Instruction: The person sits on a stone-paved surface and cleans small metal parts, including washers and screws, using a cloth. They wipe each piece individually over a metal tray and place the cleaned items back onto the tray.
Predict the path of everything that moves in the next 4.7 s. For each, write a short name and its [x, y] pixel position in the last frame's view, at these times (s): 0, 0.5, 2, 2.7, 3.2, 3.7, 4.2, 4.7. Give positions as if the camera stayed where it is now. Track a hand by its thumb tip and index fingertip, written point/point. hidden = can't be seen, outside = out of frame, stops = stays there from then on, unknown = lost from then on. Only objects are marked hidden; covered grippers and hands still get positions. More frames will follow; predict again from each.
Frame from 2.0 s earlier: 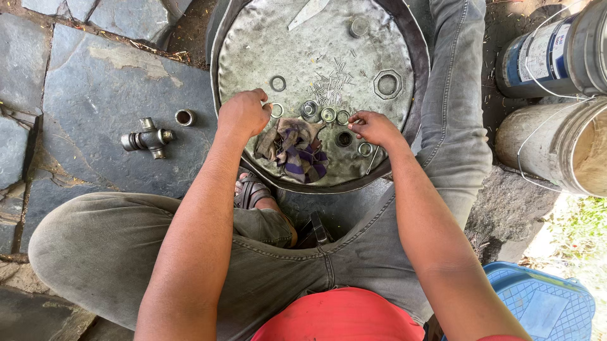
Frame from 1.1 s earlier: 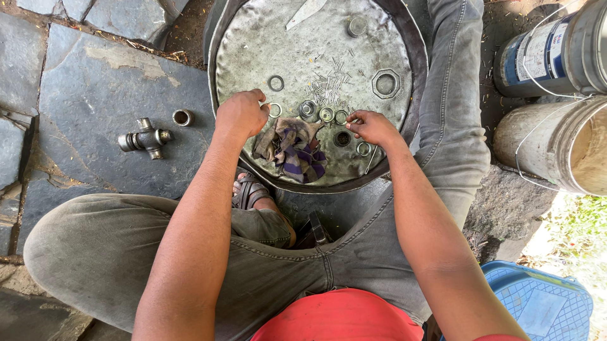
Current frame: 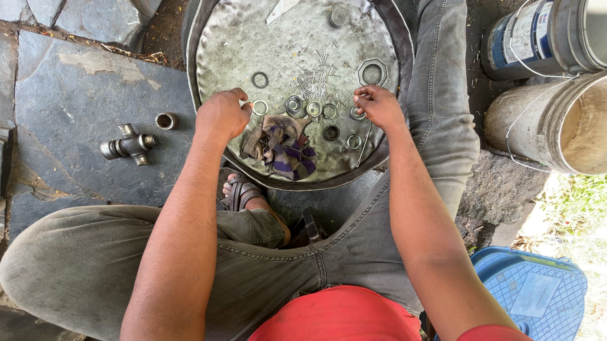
brown and purple cloth: [281, 147] [281, 147] [282, 138] [317, 158] [321, 159] [329, 174] [308, 161] [309, 163]
bunch of steel needle rollers: hidden hidden hidden [299, 147] [300, 149] [312, 164] [309, 156] [309, 151]
left hand: [249, 107]/[243, 99] [250, 115]/[243, 110] [261, 110]/[261, 113] [274, 133]/[287, 135] [272, 136]/[289, 122] [286, 151]/[303, 138] [297, 148]/[304, 144] [279, 140]/[300, 134]
right hand: [357, 99]/[356, 95] [346, 102]/[347, 98] [286, 145]/[284, 124] [343, 163]/[349, 127] [360, 153]/[360, 139] [368, 157]/[368, 149] [359, 164]/[363, 139] [335, 195]/[338, 191]

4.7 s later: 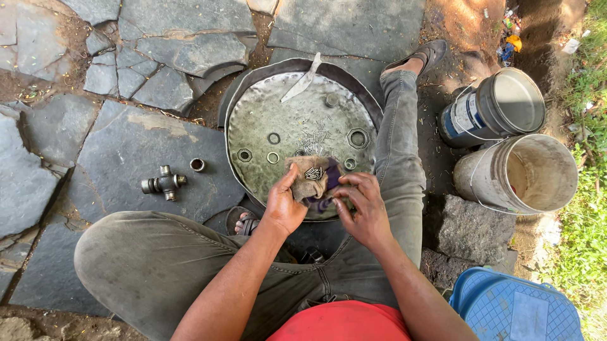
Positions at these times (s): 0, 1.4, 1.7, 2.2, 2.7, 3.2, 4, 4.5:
brown and purple cloth: [315, 180] [313, 178] [316, 186] [317, 193] [318, 192] [310, 186] [307, 183] [307, 182]
bunch of steel needle rollers: [314, 173] [322, 182] [323, 183] hidden hidden hidden hidden hidden
steel needle roller: hidden hidden hidden [327, 182] [328, 182] [344, 184] [348, 181] [349, 174]
left hand: [292, 164]/[308, 162] [316, 187]/[316, 176] [320, 186]/[323, 177] [321, 185]/[323, 179] [323, 186]/[324, 181] [316, 178]/[317, 173] [310, 176]/[311, 169] [312, 172]/[312, 167]
right hand: [336, 202]/[338, 195] [327, 189]/[330, 176] [331, 187]/[333, 178] [332, 186]/[334, 181] [334, 186]/[335, 179] [349, 183]/[348, 178] [352, 182]/[349, 174] [355, 176]/[352, 169]

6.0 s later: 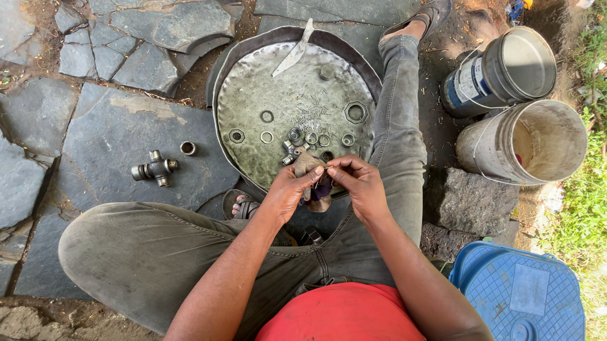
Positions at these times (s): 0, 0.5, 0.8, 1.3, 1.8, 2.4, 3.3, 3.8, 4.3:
steel needle roller: [325, 168] [344, 168] [343, 167] [345, 165] [344, 167] [349, 167] hidden hidden hidden
steel needle roller: hidden hidden hidden hidden hidden hidden hidden [322, 173] [337, 167]
left hand: [320, 170]/[322, 168] [317, 170]/[319, 166] [314, 170]/[316, 165] [312, 166]/[313, 163] [308, 161]/[309, 155] [306, 158]/[307, 152] [305, 157]/[310, 156] [318, 174]/[317, 167] [308, 163]/[308, 158]
right hand: [332, 171]/[331, 165] [349, 166]/[346, 161] [348, 166]/[346, 160] [350, 166]/[346, 156] [350, 167]/[346, 159] [353, 162]/[348, 161] [317, 175]/[323, 162] [324, 176]/[328, 169] [343, 165]/[340, 155]

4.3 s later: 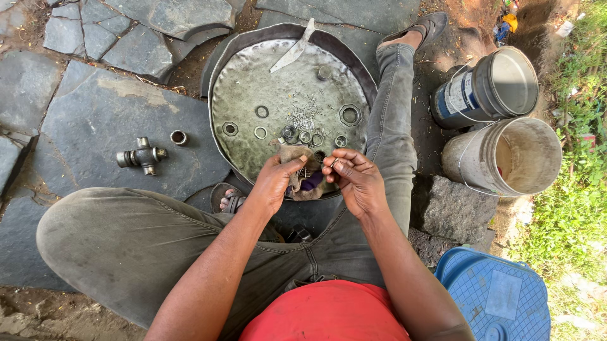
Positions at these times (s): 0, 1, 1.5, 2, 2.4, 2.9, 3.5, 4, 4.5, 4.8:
brown and purple cloth: [303, 171] [301, 170] [304, 173] [301, 175] [308, 177] [276, 152] [242, 137] [251, 140] [270, 146] [273, 152]
bunch of steel needle rollers: [301, 173] [299, 172] [302, 171] [306, 174] [310, 177] [268, 144] [238, 135] [247, 136] [268, 143] [276, 148]
steel needle roller: hidden hidden hidden hidden [319, 167] [336, 163] [325, 166] [318, 168] hidden hidden
left hand: [303, 158]/[303, 153] [300, 156]/[299, 151] [299, 152]/[298, 151] [297, 151]/[309, 161] [298, 151]/[304, 157] [247, 119]/[267, 129] [213, 117]/[228, 113] [224, 114]/[237, 112] [245, 120]/[255, 120] [258, 125]/[272, 127]
right hand: [339, 162]/[337, 152] [345, 164]/[342, 156] [335, 155]/[335, 143] [309, 177]/[311, 168] [322, 170]/[323, 163] [341, 161]/[340, 158] [331, 164]/[326, 160] [320, 169]/[312, 161] [303, 159]/[301, 151] [282, 151]/[283, 137]

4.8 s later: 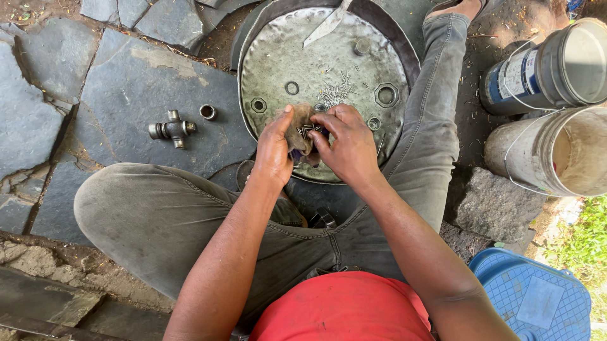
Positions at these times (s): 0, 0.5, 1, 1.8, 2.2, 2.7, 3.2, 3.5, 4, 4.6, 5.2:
brown and purple cloth: [303, 134] [303, 135] [313, 137] [312, 135] [312, 135] [312, 135] [311, 134] [311, 133] [307, 131] [309, 136] [315, 138]
steel needle roller: hidden hidden [338, 145] [334, 154] [334, 154] [334, 153] [328, 160] [325, 165] hidden hidden hidden
left hand: [288, 104]/[303, 107] [300, 113]/[315, 120] [301, 112]/[315, 117] [298, 111]/[304, 113] [297, 110]/[306, 113] [297, 109]/[305, 113] [298, 110]/[305, 112] [299, 110]/[304, 111] [292, 107]/[304, 106] [306, 116]/[318, 121] [302, 114]/[311, 115]
right hand: [312, 134]/[315, 119] [315, 136]/[319, 130] [345, 143]/[337, 135] [340, 150]/[335, 144] [340, 150]/[335, 145] [341, 148]/[335, 144] [332, 160]/[331, 151] [330, 167]/[330, 158] [344, 156]/[339, 148] [323, 144]/[325, 134] [349, 160]/[348, 144]

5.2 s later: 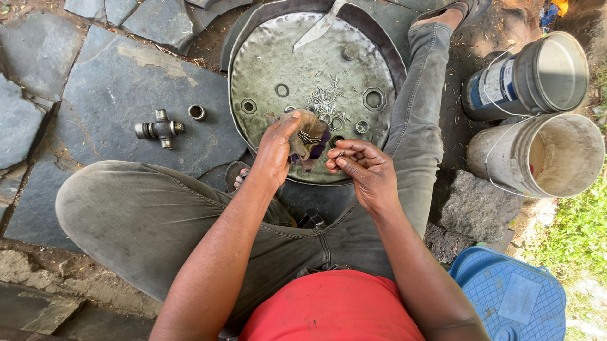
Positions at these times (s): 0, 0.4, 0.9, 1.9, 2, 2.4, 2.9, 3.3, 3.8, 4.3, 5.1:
steel needle roller: hidden hidden hidden hidden hidden hidden [325, 138] [335, 154] [338, 156] [336, 158] [331, 161]
left hand: [296, 114]/[304, 116] [295, 115]/[303, 117] [296, 114]/[299, 116] [296, 113]/[302, 114] [298, 113]/[305, 115] [302, 116]/[315, 122] [303, 117]/[317, 123] [300, 114]/[313, 118] stops
right hand: [342, 160]/[341, 145] [349, 163]/[347, 150] [355, 161]/[351, 152] [340, 153]/[339, 144] [332, 147]/[332, 137] [312, 146]/[312, 133] [330, 139]/[327, 133] [340, 156]/[337, 145] [346, 153]/[341, 147] [343, 155]/[341, 150] [335, 164]/[337, 154]

